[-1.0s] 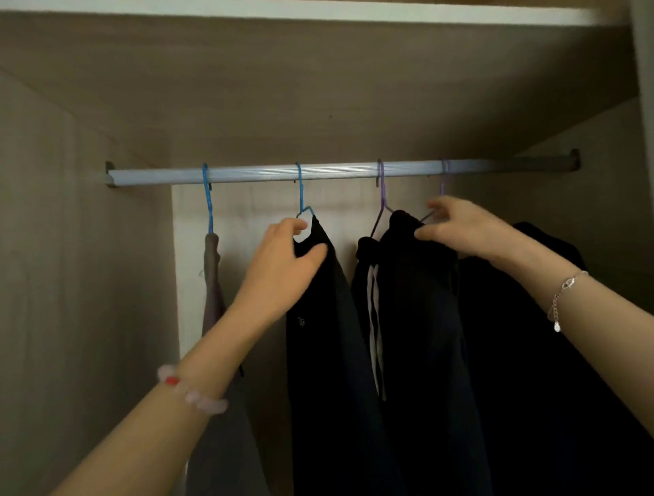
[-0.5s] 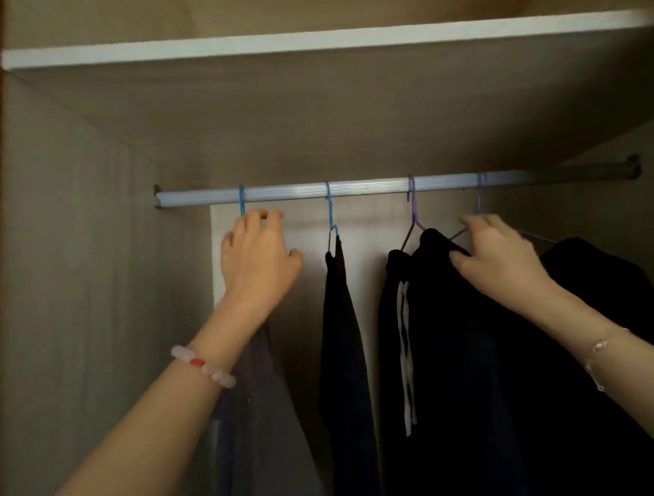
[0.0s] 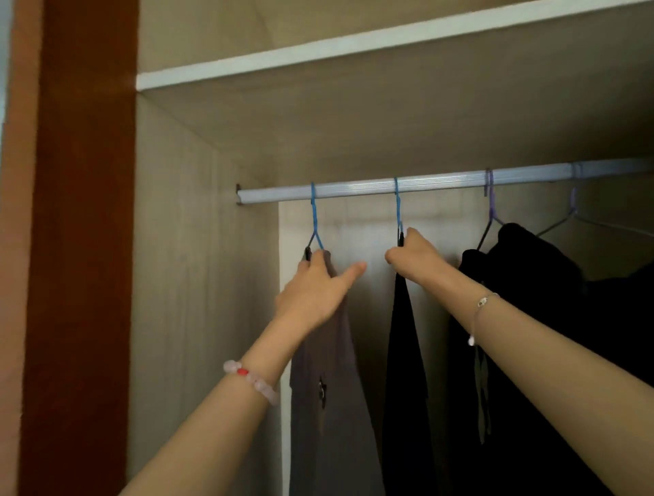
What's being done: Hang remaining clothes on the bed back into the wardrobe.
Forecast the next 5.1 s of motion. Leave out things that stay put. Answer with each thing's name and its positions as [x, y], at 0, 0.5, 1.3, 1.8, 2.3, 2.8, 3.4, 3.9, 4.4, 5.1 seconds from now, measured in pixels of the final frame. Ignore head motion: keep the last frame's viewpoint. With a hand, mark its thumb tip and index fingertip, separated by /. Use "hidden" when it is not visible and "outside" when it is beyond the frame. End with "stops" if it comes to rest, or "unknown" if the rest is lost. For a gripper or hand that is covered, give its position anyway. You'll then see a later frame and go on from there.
gray T-shirt on blue hanger: [329, 394] [285, 384] [234, 381] [240, 359] stops
black T-shirt on blue hanger: [407, 384] [399, 379] [298, 375] [327, 339] stops
black drawstring pants on purple hanger: [516, 368] [516, 368] [516, 368] [516, 368] [538, 384] [478, 369] [405, 366] [382, 371] [387, 378] [390, 402]
navy printed pants on purple hanger: [618, 373] [618, 373] [618, 373] [618, 373] outside [588, 386] [506, 376] [488, 380] [511, 393] [524, 431]
left hand: [361, 262]/[327, 252] [258, 282]/[253, 284] [204, 270]/[203, 274] [364, 237]/[369, 216] [586, 232]/[503, 222] [466, 268]/[469, 253] [397, 269]/[407, 253] [380, 272]/[388, 255] [390, 270]/[387, 252] [387, 325]/[378, 288]
right hand: [390, 256]/[397, 245] [402, 272]/[391, 263] [314, 272]/[311, 271] [443, 228]/[432, 214] outside [584, 280]/[566, 277] [523, 281]/[500, 283] [518, 277]/[499, 279] [541, 276]/[523, 262] [576, 322]/[568, 292]

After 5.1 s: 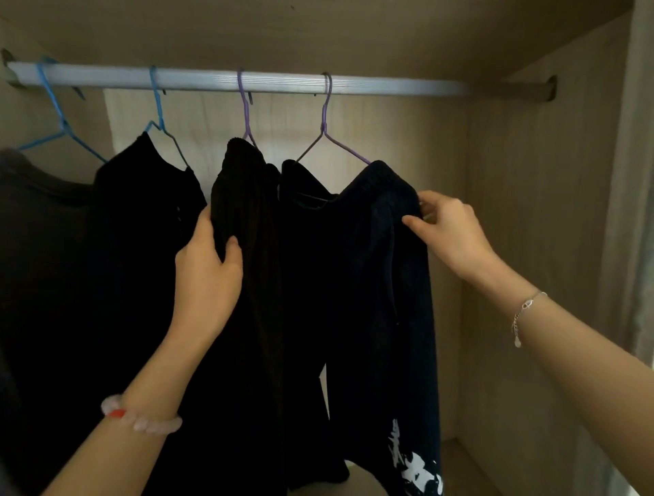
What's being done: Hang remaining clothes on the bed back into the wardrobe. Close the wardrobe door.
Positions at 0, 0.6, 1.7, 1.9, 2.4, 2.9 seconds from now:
black drawstring pants on purple hanger: [248, 312] [234, 320] [234, 320] [234, 320] [234, 320] hidden
white sliding wardrobe door: outside outside outside outside [432, 423] [188, 475]
left hand: [237, 234]/[226, 194] [575, 405]/[568, 365] [632, 459]/[575, 429] [560, 479]/[516, 446] outside/[241, 493] outside
right hand: [404, 218]/[402, 194] outside [633, 421]/[636, 362] [567, 445]/[564, 378] outside/[325, 450] outside

